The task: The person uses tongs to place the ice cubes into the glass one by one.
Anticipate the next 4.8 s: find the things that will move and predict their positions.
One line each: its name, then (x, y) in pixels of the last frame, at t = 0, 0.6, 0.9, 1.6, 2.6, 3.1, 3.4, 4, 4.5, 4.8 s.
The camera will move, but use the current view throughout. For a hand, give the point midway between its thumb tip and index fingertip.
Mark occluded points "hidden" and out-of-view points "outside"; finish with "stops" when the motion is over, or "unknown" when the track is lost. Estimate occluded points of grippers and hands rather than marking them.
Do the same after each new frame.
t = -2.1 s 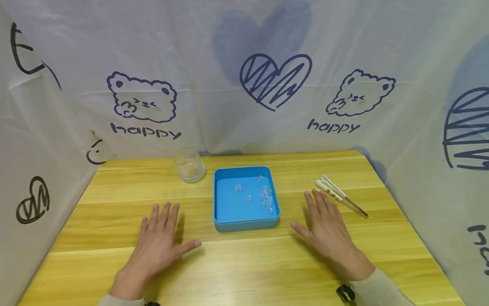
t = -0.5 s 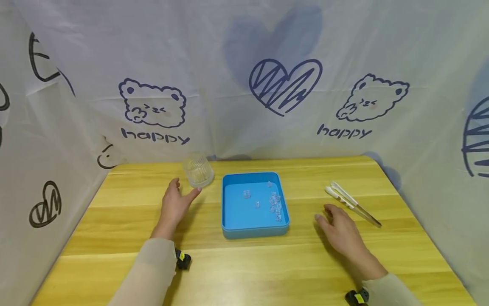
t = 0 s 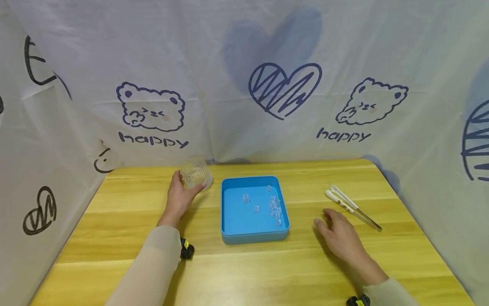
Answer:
clear ribbed glass: (196, 175) (196, 173) (197, 172) (196, 174) (196, 187) (195, 199) (194, 205) (196, 223) (197, 233) (199, 245)
left hand: (193, 174) (195, 168) (196, 168) (196, 170) (196, 183) (194, 194) (193, 200) (195, 216) (196, 228) (199, 238)
right hand: (314, 211) (305, 213) (304, 214) (304, 215) (305, 216) (305, 216) (306, 217) (316, 215) (328, 210) (332, 209)

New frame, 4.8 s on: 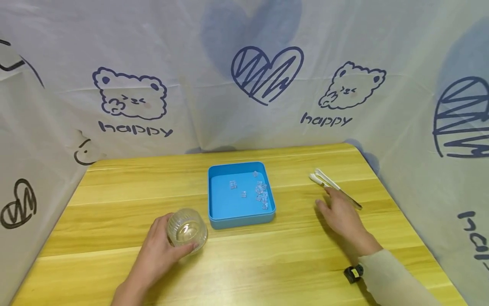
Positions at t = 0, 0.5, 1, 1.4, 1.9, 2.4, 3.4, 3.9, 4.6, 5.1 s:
clear ribbed glass: (187, 230) (203, 243) (226, 244) (231, 241) stops
left hand: (187, 225) (204, 237) (226, 240) stops
right hand: (316, 191) (317, 190) (320, 190) (322, 188) (323, 186) (325, 186) (331, 187) (329, 192) stops

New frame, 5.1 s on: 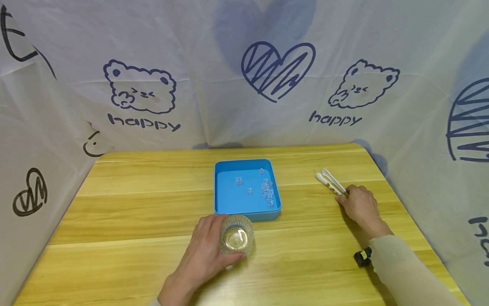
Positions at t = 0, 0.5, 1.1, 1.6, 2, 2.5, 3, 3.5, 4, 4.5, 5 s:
white-tipped metal tongs: (340, 188) (340, 189) (341, 189) (341, 189) (343, 188) (338, 189) (326, 186) (317, 188) (313, 188) (311, 188) (308, 187)
right hand: (334, 193) (333, 193) (334, 192) (334, 193) (336, 193) (332, 192) (323, 189) (317, 191) (313, 191) (312, 191) (308, 190)

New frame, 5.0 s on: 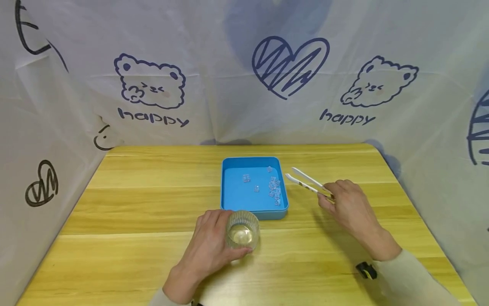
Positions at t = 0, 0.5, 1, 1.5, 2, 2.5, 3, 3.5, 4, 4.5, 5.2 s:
white-tipped metal tongs: (317, 187) (314, 187) (305, 187) (293, 185) (284, 190) (281, 191) (279, 192) stops
right hand: (317, 190) (314, 189) (307, 188) (294, 188) (286, 193) (285, 194) (286, 196) (286, 196) (282, 194) stops

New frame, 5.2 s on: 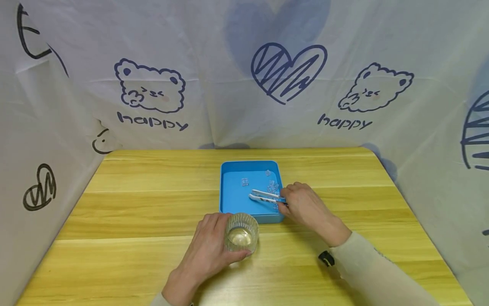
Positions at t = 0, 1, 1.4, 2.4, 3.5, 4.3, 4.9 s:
white-tipped metal tongs: (275, 197) (279, 197) (283, 198) (275, 225) stops
small clear ice cube: (253, 193) (255, 191) (258, 191) (242, 220) (242, 237) stops
right hand: (281, 201) (282, 200) (286, 201) (278, 225) stops

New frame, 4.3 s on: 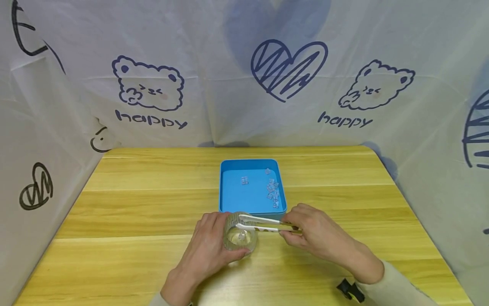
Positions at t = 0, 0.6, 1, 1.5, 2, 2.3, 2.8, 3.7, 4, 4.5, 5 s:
white-tipped metal tongs: (274, 225) (274, 225) (275, 218) (281, 207) (289, 199) (294, 198) (294, 198) stops
right hand: (277, 226) (277, 226) (278, 220) (284, 209) (290, 203) (293, 201) stops

